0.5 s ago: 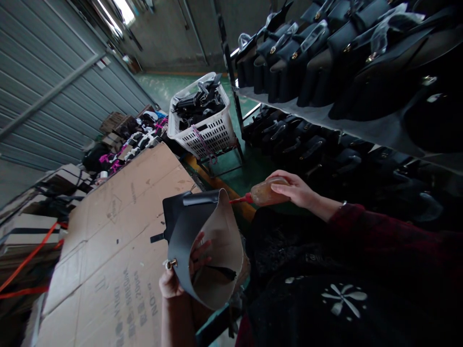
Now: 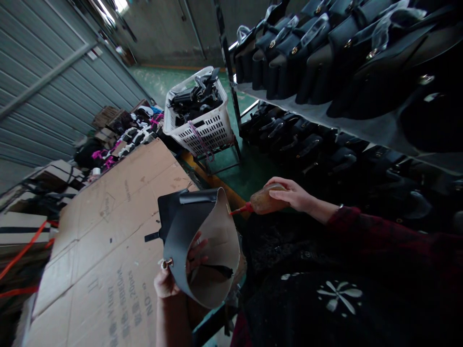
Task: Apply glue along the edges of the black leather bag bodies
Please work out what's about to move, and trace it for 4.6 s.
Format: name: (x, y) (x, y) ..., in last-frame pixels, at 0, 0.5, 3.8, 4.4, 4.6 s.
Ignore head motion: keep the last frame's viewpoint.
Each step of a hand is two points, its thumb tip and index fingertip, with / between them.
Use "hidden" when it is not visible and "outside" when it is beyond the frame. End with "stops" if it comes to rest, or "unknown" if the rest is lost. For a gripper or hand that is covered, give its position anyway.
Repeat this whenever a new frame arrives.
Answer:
glue squeeze bottle with red nozzle: (265, 201) (276, 217) (276, 250) (296, 237) (292, 234)
right hand: (268, 194)/(266, 191) (279, 208)/(275, 205) (284, 237)/(277, 232) (308, 224)/(295, 222) unknown

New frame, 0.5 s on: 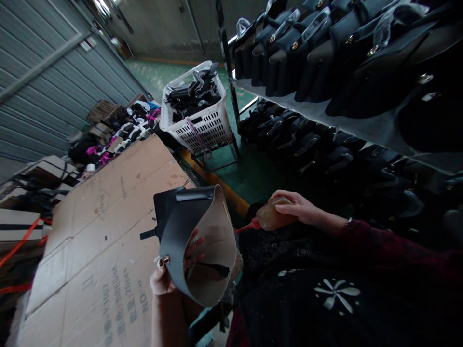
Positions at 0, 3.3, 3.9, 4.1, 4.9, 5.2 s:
glue squeeze bottle with red nozzle: (273, 216) (272, 248) (291, 235) (288, 232) (276, 222) (277, 229)
right hand: (276, 206)/(272, 204) (280, 236)/(273, 230) (304, 222)/(291, 220) unknown

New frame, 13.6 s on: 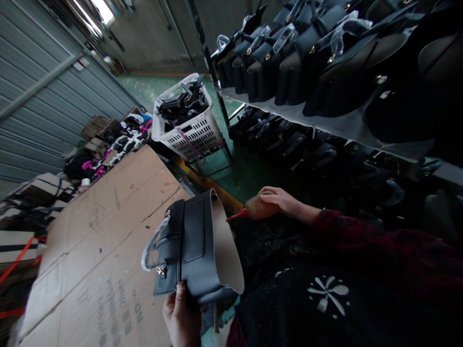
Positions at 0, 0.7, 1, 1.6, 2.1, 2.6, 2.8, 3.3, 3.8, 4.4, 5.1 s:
glue squeeze bottle with red nozzle: (259, 207) (254, 203) (261, 210) (256, 203) (266, 221) (269, 215) (263, 210) (273, 231) (276, 225) (278, 233) (279, 242)
right hand: (260, 198)/(260, 198) (257, 193)/(257, 194) (261, 201)/(261, 201) (258, 193)/(258, 195) (267, 209)/(265, 211) (271, 205)/(269, 207) (266, 200)/(264, 202) (273, 219)/(270, 220) (278, 214)/(275, 215) (279, 222)/(274, 223) (280, 231)/(276, 231)

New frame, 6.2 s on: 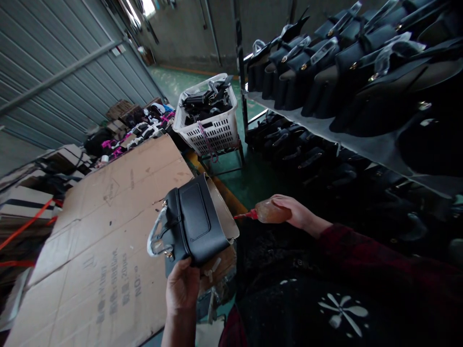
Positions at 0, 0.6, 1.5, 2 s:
glue squeeze bottle with red nozzle: (270, 211) (269, 210) (273, 234) (251, 235)
left hand: (188, 258)/(182, 253) (191, 259)/(185, 254) (195, 260)/(192, 257) (134, 262)/(141, 258)
right hand: (273, 201)/(269, 203) (270, 199)/(269, 200) (274, 217)/(261, 221) (255, 219)/(243, 222)

